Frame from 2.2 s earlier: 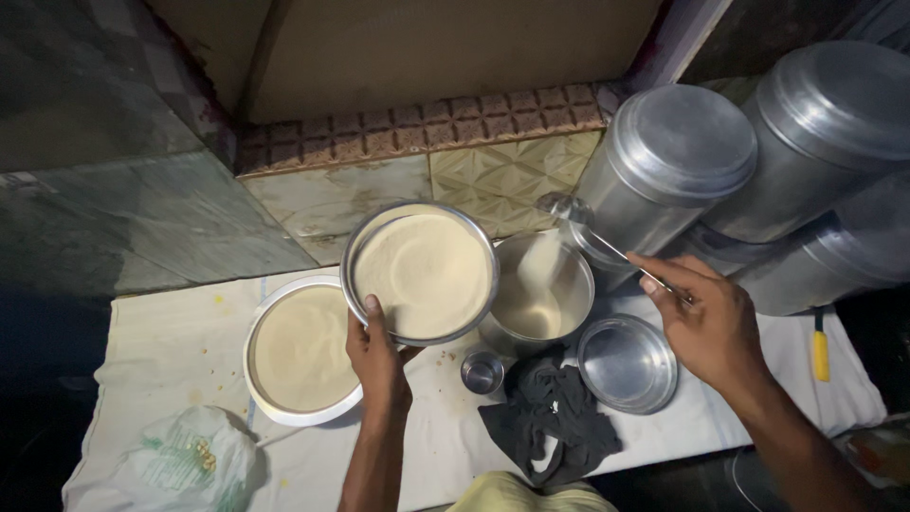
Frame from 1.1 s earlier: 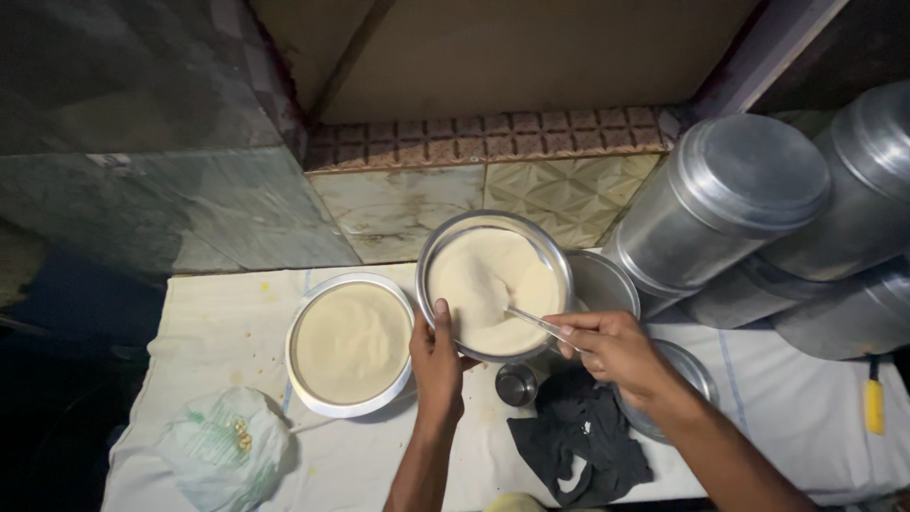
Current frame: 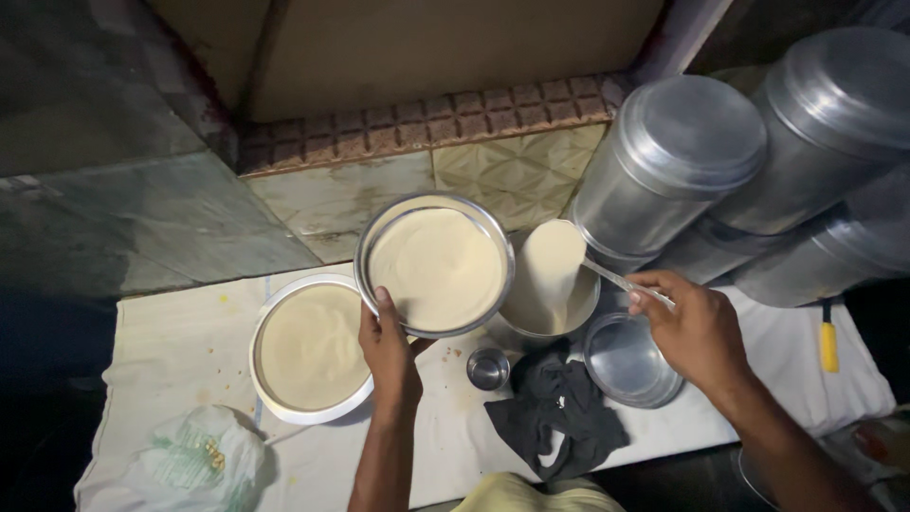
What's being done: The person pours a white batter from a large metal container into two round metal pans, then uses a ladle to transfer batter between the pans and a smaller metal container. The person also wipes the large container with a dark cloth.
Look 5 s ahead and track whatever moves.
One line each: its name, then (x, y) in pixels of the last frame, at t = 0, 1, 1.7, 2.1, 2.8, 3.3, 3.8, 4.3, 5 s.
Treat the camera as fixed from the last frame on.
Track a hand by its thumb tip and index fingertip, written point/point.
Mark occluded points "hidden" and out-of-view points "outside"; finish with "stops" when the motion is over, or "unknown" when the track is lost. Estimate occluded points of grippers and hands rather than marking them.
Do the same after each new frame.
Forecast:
steel bowl of pale powder: (434, 266) (455, 278) (448, 276) (453, 276) (436, 274) (430, 275) (451, 276) stops
steel ladle: (597, 269) (519, 241) (490, 304) (503, 284) (597, 271) (610, 249) (507, 248) (497, 313) (493, 291)
left hand: (380, 289)/(395, 285) (395, 296)/(411, 292) (391, 299)/(406, 292) (393, 300)/(405, 290) (380, 299)/(388, 285) (375, 301)/(384, 289) (396, 301)/(411, 296) (394, 298)/(402, 285) (391, 294)/(410, 290)
right hand: (636, 295)/(637, 279) (587, 259)/(556, 251) (530, 309)/(514, 305) (551, 295)/(536, 288) (642, 302)/(638, 286) (658, 288)/(654, 268) (553, 275)/(541, 258) (539, 334)/(520, 312) (542, 308)/(523, 295)

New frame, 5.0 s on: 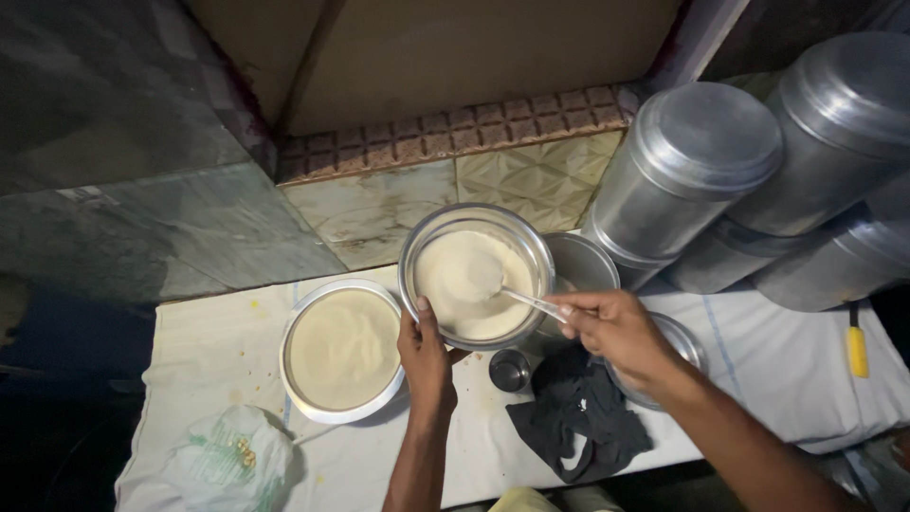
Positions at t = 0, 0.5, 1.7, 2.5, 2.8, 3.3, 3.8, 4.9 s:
steel bowl of pale powder: (475, 277) (462, 268) (472, 282) (475, 294) (477, 294) (468, 280) (449, 280) (485, 288)
steel ladle: (516, 296) (601, 273) (542, 258) (497, 328) (508, 314) (590, 276) (627, 273) (526, 264)
left hand: (419, 299)/(435, 296) (409, 293)/(421, 284) (418, 305)/(431, 296) (425, 320)/(429, 307) (420, 319)/(439, 311) (414, 309)/(424, 296) (399, 308)/(407, 291) (432, 312)/(435, 291)
right hand: (565, 312)/(545, 300) (658, 303)/(639, 286) (606, 285)/(578, 262) (544, 336)/(522, 333) (562, 328)/(538, 317) (646, 303)/(624, 289) (670, 304)/(657, 282) (594, 277)/(545, 264)

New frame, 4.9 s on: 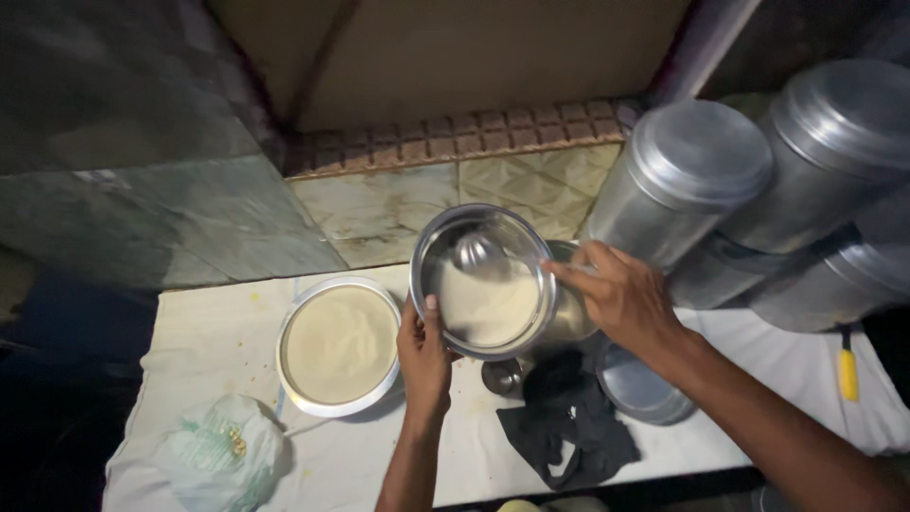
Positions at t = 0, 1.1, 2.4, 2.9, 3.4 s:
steel bowl of pale powder: (483, 282) (485, 282) (455, 267) (471, 269) (523, 253)
steel ladle: (523, 260) (499, 302) (636, 263) (602, 256) (558, 255)
left hand: (431, 300)/(436, 282) (435, 300)/(439, 290) (408, 288)/(412, 274) (426, 290)/(418, 270) (472, 277)/(458, 233)
right hand: (588, 277)/(541, 260) (546, 318)/(523, 309) (683, 300)/(671, 277) (667, 302)/(639, 274) (612, 285)/(577, 261)

